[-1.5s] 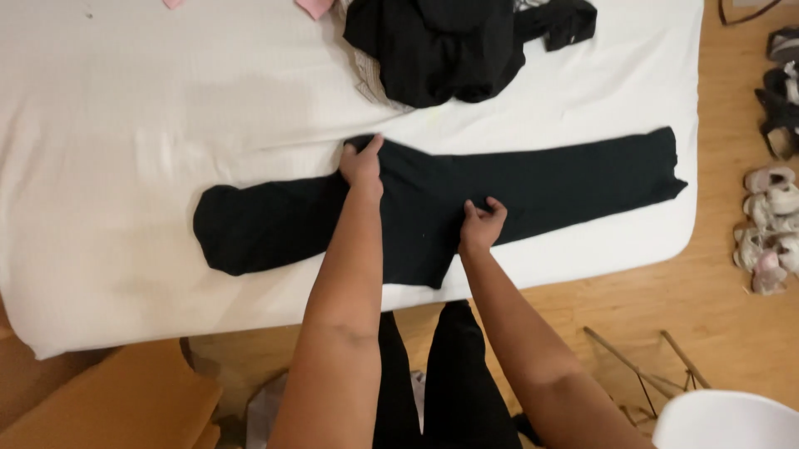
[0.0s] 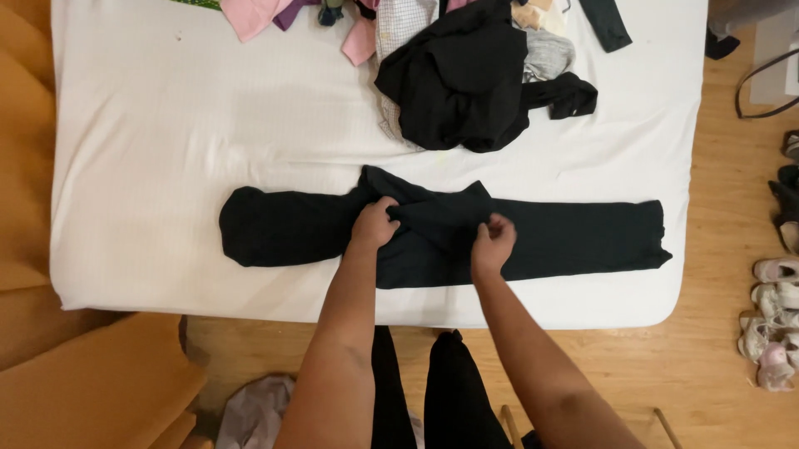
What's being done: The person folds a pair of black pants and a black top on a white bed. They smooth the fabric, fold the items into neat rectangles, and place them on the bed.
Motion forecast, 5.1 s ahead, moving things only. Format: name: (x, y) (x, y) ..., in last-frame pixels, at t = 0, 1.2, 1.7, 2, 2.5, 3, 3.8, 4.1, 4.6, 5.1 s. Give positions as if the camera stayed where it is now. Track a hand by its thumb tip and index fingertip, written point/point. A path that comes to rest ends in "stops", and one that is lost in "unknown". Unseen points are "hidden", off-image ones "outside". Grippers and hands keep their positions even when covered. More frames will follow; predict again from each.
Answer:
black pants with white drawstring: (443, 234) (444, 235) (421, 232) (421, 232) (431, 244) (397, 251) (388, 255) (393, 259) (440, 254) (482, 248)
left hand: (398, 224)/(395, 205) (427, 207)/(412, 174) (384, 225)/(373, 187) (318, 224)/(284, 201) (247, 229)/(245, 233) (167, 251)/(204, 219) (174, 224)/(195, 208) (196, 235)/(207, 210) (335, 240)/(346, 203) (425, 283)/(428, 260)
right hand: (484, 225)/(494, 217) (456, 235)/(484, 206) (395, 260)/(420, 222) (351, 259)/(362, 218) (325, 264)/(335, 222) (305, 274)/(306, 221) (271, 280)/(290, 228) (274, 276)/(297, 229) (376, 240)/(363, 234) (431, 247)/(433, 236)

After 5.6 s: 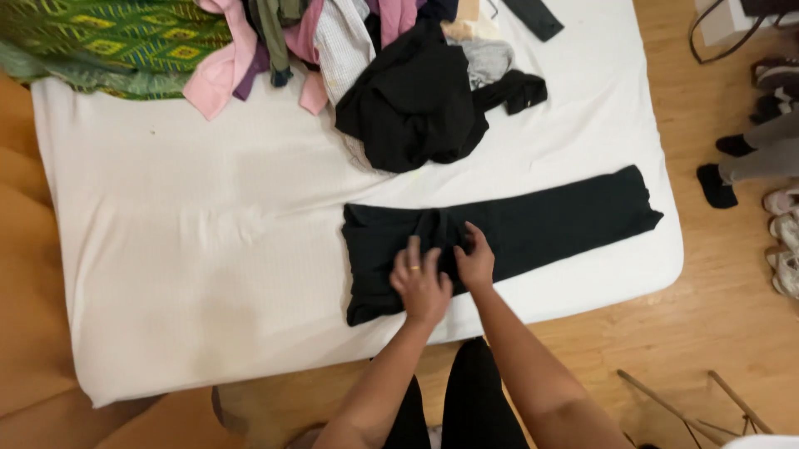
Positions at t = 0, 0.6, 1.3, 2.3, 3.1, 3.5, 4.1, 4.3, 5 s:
black pants with white drawstring: (487, 242) (488, 248) (546, 226) (591, 207) (588, 207) (588, 207) (588, 207) (580, 206) (542, 209)
left hand: (444, 275)/(435, 249) (391, 269)/(360, 268) (558, 261)/(537, 225) (641, 230)/(629, 197) (607, 210)/(605, 185) (609, 225)/(582, 188) (579, 213)/(558, 182) (568, 209)/(549, 182) (482, 221)/(496, 192)
right hand: (450, 250)/(460, 225) (420, 267)/(431, 234) (565, 260)/(546, 223) (632, 228)/(609, 207) (612, 188)/(615, 168) (644, 194)/(659, 169) (615, 191)/(623, 160) (620, 186)/(634, 158) (538, 213)/(543, 177)

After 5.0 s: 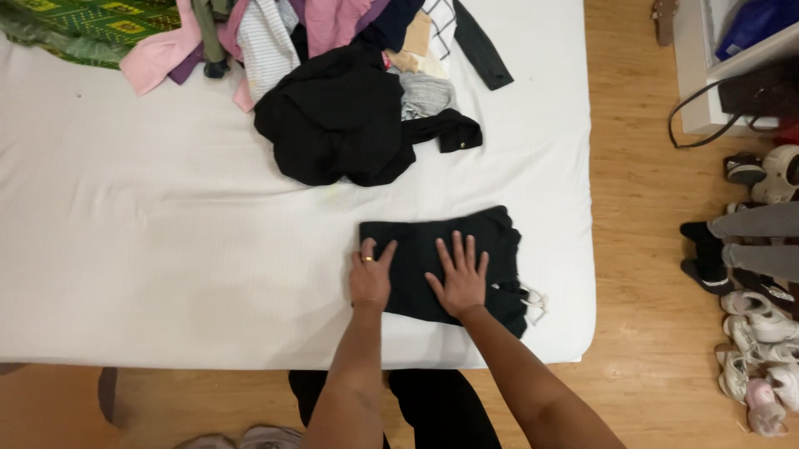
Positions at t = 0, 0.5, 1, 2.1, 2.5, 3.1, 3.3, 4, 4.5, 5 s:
black pants with white drawstring: (437, 268) (406, 268) (406, 267) (143, 250) (2, 240) (46, 248) stops
black long-sleeved top: (335, 118) (335, 118) (335, 118) (335, 118) (335, 118) (335, 118) (335, 118) (335, 118) (337, 127) (324, 143)
left hand: (373, 268)/(392, 242) (387, 275)/(374, 241) (351, 262)/(359, 237) (74, 272)/(62, 232) outside (27, 279)/outside (59, 260)/(27, 232) (173, 229)/(159, 198) (282, 154)/(271, 142) (296, 155)/(273, 104)
right hand: (426, 273)/(439, 238) (436, 261)/(452, 233) (435, 260)/(455, 232) (192, 232)/(165, 212) (6, 234)/outside (40, 238)/(31, 206) (43, 244)/(36, 211) (223, 163)/(212, 127) (316, 140)/(307, 123) (322, 120)/(317, 105)

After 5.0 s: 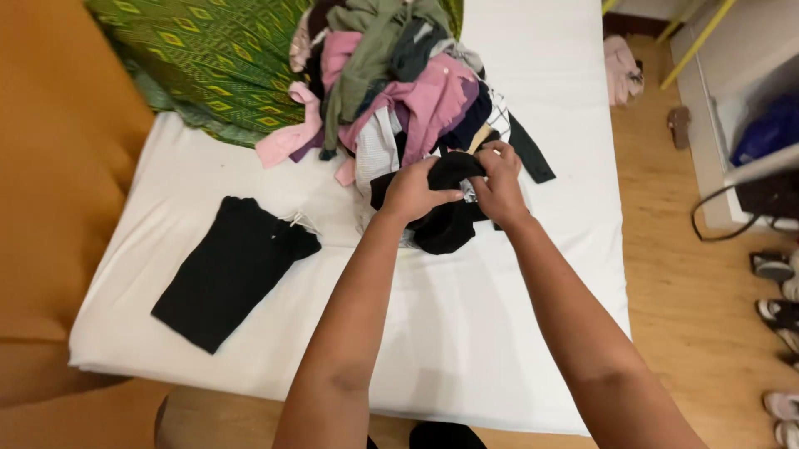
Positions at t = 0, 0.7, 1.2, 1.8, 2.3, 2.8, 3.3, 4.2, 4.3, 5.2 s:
black long-sleeved top: (443, 200) (483, 236) (485, 246) (437, 260) (491, 252) (446, 247) (427, 263) (415, 297) (420, 305) (400, 293)
left hand: (461, 196)/(444, 163) (490, 214)/(499, 168) (415, 242)/(419, 204) (444, 220)/(450, 211) (322, 143)/(342, 107) (203, 156)/(191, 165) (318, 219)/(324, 197) (344, 391)/(357, 387) (335, 394)/(348, 393) (347, 333)/(329, 315)
right hand: (472, 175)/(471, 165) (582, 172)/(574, 152) (618, 265)/(613, 225) (551, 235)/(540, 240) (611, 319)/(640, 273) (644, 279)/(624, 259) (544, 248)/(550, 235) (505, 362)/(483, 358) (506, 366)/(486, 367) (422, 326)/(419, 297)

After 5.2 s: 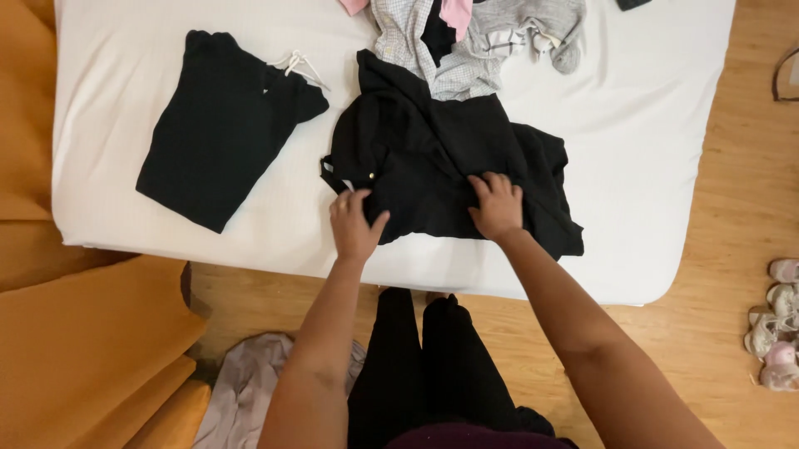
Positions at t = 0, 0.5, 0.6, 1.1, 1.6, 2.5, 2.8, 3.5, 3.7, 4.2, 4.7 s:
black long-sleeved top: (443, 165) (437, 183) (434, 184) (432, 178) (454, 175) (445, 162) (442, 165) (448, 172) (450, 181) (454, 205) (450, 203)
left hand: (387, 214)/(365, 192) (366, 233)/(355, 237) (360, 245)/(348, 245) (378, 192)/(350, 152) (457, 212)/(461, 187) (403, 230)/(425, 198) (384, 234)/(411, 206) (373, 245)/(393, 208) (363, 253)/(384, 220) (374, 278)/(397, 236) (339, 220)/(345, 201)
right hand: (473, 209)/(474, 175) (419, 182)/(429, 147) (423, 181)/(431, 153) (403, 191)/(408, 154) (522, 218)/(522, 198) (533, 200)/(525, 171) (573, 186)/(564, 184) (544, 205)/(530, 183) (573, 224)/(551, 205) (524, 263)/(513, 231) (440, 245)/(410, 214)

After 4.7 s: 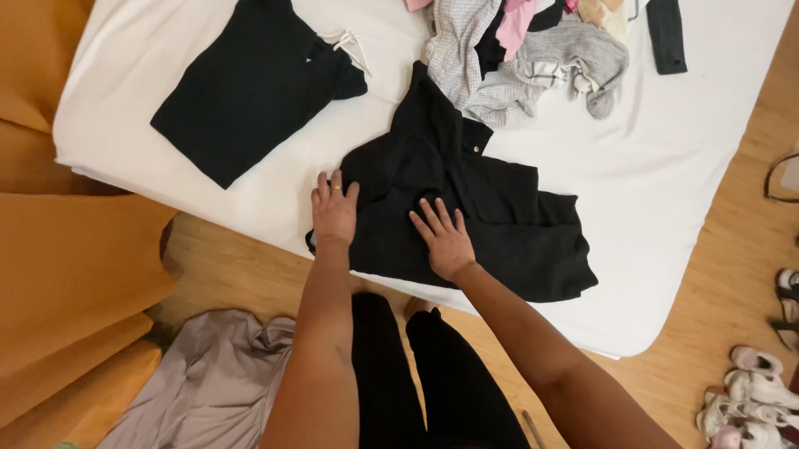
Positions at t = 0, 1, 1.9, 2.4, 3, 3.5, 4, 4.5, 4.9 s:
black long-sleeved top: (456, 210) (451, 194) (474, 204) (474, 214) (462, 213) (464, 212) (457, 205) (463, 204) (463, 198)
left hand: (344, 200)/(354, 183) (398, 232)/(405, 219) (453, 185)/(448, 214) (407, 196)/(408, 204) (371, 219)/(376, 231) (360, 228)/(370, 223) (369, 225)/(356, 235) (412, 224)/(399, 226) (458, 245)/(468, 204)
right hand: (437, 247)/(415, 210) (420, 198)/(431, 184) (579, 233)/(582, 218) (623, 208)/(620, 199) (598, 251)/(589, 237) (601, 248)/(610, 226) (502, 259)/(522, 225) (513, 231)/(515, 217) (518, 230)/(521, 217)

